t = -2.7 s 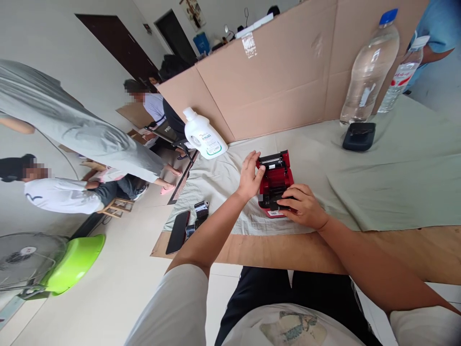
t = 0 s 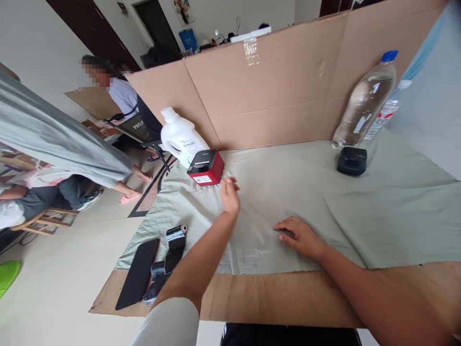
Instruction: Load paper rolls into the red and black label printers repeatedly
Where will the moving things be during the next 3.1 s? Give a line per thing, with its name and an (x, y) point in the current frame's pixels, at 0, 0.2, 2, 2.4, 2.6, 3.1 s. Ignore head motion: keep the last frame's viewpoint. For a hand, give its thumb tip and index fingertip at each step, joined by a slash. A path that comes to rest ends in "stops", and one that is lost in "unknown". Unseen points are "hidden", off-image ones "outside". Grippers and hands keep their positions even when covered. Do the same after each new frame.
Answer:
black label printer: (352, 161) (352, 161) (276, 208) stops
left hand: (225, 178)/(232, 181) (263, 199)/(270, 205) (260, 203)/(269, 200) (261, 205)/(271, 204) stops
right hand: (278, 236)/(273, 231) (281, 237)/(277, 233) (277, 216)/(284, 191) (275, 217)/(285, 191) (274, 219)/(286, 191) (281, 213)/(283, 195)

